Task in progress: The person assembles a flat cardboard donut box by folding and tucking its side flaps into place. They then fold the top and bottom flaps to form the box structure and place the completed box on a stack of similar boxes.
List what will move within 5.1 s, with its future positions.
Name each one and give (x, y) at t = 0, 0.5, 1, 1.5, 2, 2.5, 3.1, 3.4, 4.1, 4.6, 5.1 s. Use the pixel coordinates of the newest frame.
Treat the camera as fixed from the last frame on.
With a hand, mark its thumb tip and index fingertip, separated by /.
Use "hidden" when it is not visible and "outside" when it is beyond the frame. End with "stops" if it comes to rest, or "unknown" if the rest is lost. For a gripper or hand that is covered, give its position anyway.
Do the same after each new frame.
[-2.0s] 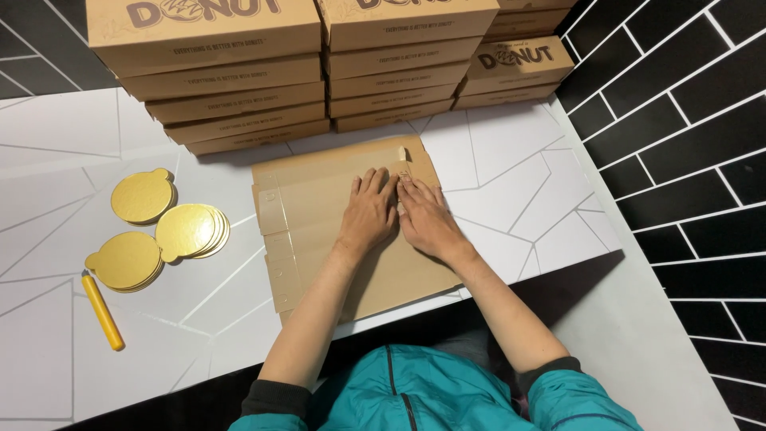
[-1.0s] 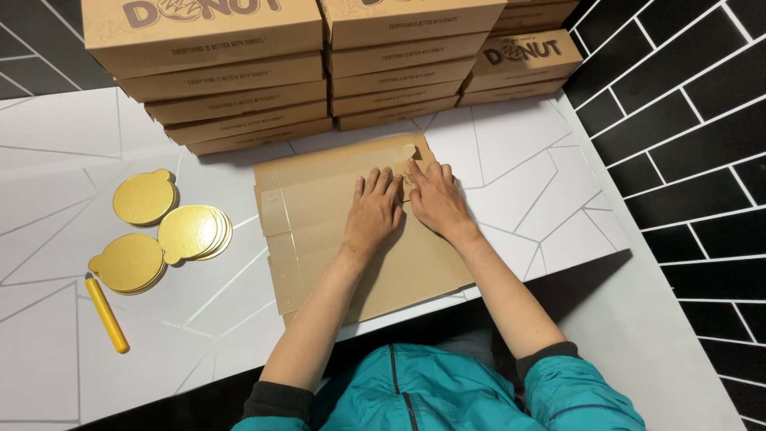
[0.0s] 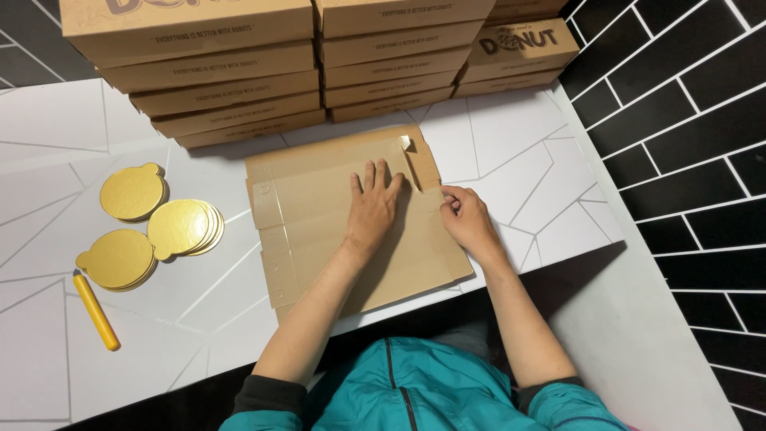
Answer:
left hand: (390, 196)/(397, 175) (420, 220)/(403, 187) (419, 218)/(403, 189) (408, 228)/(402, 198) (406, 229)/(406, 202) (404, 226)/(406, 202) (405, 226)/(403, 200) (402, 224)/(406, 202) (414, 245)/(412, 204) (410, 240)/(412, 223) (411, 240)/(414, 225)
right hand: (447, 207)/(442, 191) (450, 205)/(439, 187) (450, 184)/(435, 181) (414, 229)/(411, 199) (419, 224)/(418, 197) (420, 225)/(417, 202) (432, 240)/(431, 215) (458, 242)/(456, 221) (430, 245)/(425, 228) (426, 245)/(422, 224) (431, 271)/(429, 249)

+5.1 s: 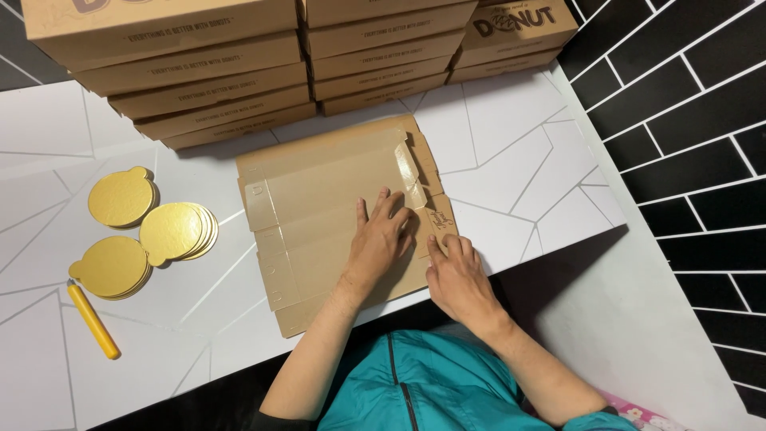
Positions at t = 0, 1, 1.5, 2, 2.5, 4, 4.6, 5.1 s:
left hand: (410, 235)/(412, 220) (414, 230)/(411, 209) (414, 243)/(410, 213) (441, 272)/(429, 246) (426, 269)/(431, 241) (427, 256)/(422, 231) (427, 252)/(423, 227) (412, 255)/(421, 228)
right hand: (431, 266)/(428, 243) (430, 269)/(441, 243) (452, 247)/(464, 224) (464, 270)/(474, 244) (440, 284)/(445, 255) (444, 275)/(442, 246) (449, 287)/(446, 279) (451, 256)/(462, 238)

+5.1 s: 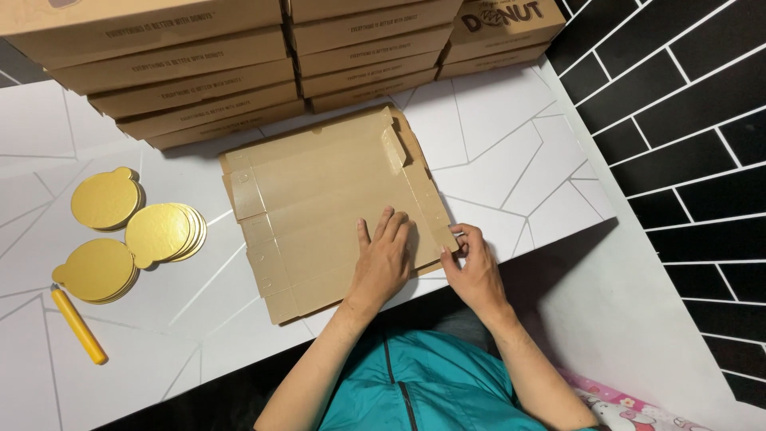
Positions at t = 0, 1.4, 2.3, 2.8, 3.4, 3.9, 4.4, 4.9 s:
left hand: (404, 251)/(412, 224) (261, 186)/(253, 153) (271, 193)/(254, 164) (269, 208)/(258, 173) (262, 206)/(232, 197) (266, 210)/(230, 197) (294, 215)/(280, 188) (287, 215)/(265, 191)
right hand: (443, 252)/(453, 233) (277, 180)/(267, 152) (279, 181)/(263, 157) (278, 180)/(262, 157) (280, 183)/(250, 169) (282, 182)/(262, 173) (293, 174)/(267, 170) (289, 179)/(271, 175)

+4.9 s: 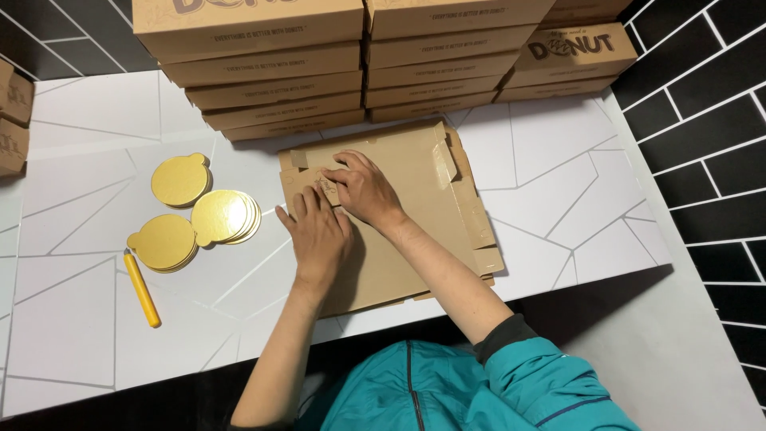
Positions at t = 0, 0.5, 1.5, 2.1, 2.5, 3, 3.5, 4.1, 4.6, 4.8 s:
left hand: (336, 214)/(319, 190) (328, 196)/(311, 171) (322, 237)/(291, 226) (323, 242)/(296, 231) (326, 240)/(296, 226) (350, 245)/(333, 225) (350, 258)/(327, 238) (351, 255)/(328, 234) (339, 243)/(322, 219) (339, 258)/(326, 237)
right hand: (342, 181)/(326, 175) (342, 179)/(326, 176) (339, 180)/(327, 162) (333, 203)/(306, 194) (332, 202)/(309, 192) (324, 206)/(314, 195) stops

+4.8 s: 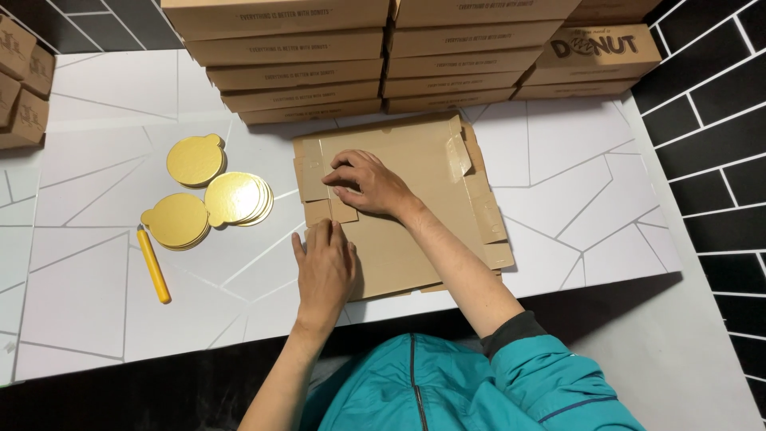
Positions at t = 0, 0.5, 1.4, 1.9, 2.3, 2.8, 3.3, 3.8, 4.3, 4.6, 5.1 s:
left hand: (349, 245)/(337, 224) (323, 219)/(297, 211) (344, 263)/(312, 247) (379, 272)/(363, 247) (352, 256)/(340, 227) (361, 284)/(344, 258) (359, 278)/(345, 249) (351, 249)/(339, 222) (348, 291)/(341, 263) (345, 294)/(313, 283) (344, 304)/(320, 290)
right hand: (336, 193)/(330, 183) (338, 180)/(332, 181) (353, 243)/(346, 218) (373, 233)/(354, 223) (367, 236)/(352, 224) (367, 235)/(353, 224) (370, 233)/(354, 223) (369, 233)/(354, 224) (373, 231)/(356, 206) (365, 239)/(360, 231) (360, 255)/(333, 246)

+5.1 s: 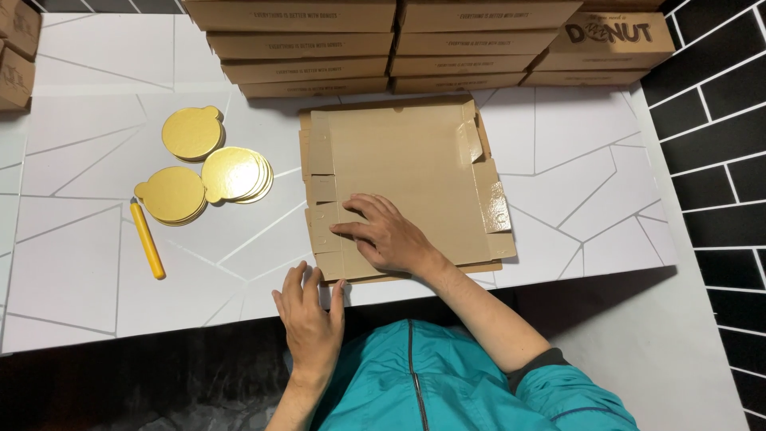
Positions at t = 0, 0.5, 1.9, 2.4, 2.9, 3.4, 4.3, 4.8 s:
left hand: (343, 286)/(319, 272) (355, 289)/(340, 273) (371, 293)/(347, 262) (348, 264)/(329, 241) (414, 242)/(408, 216) (485, 185)/(478, 145) (477, 171)/(467, 151) (469, 112)/(467, 121)
right hand: (360, 238)/(334, 228) (360, 238)/(334, 228) (355, 243)/(339, 230) (376, 207)/(364, 201) (462, 115)/(471, 90) (465, 99)/(463, 96) (475, 115)/(472, 106) (474, 132)/(476, 117)

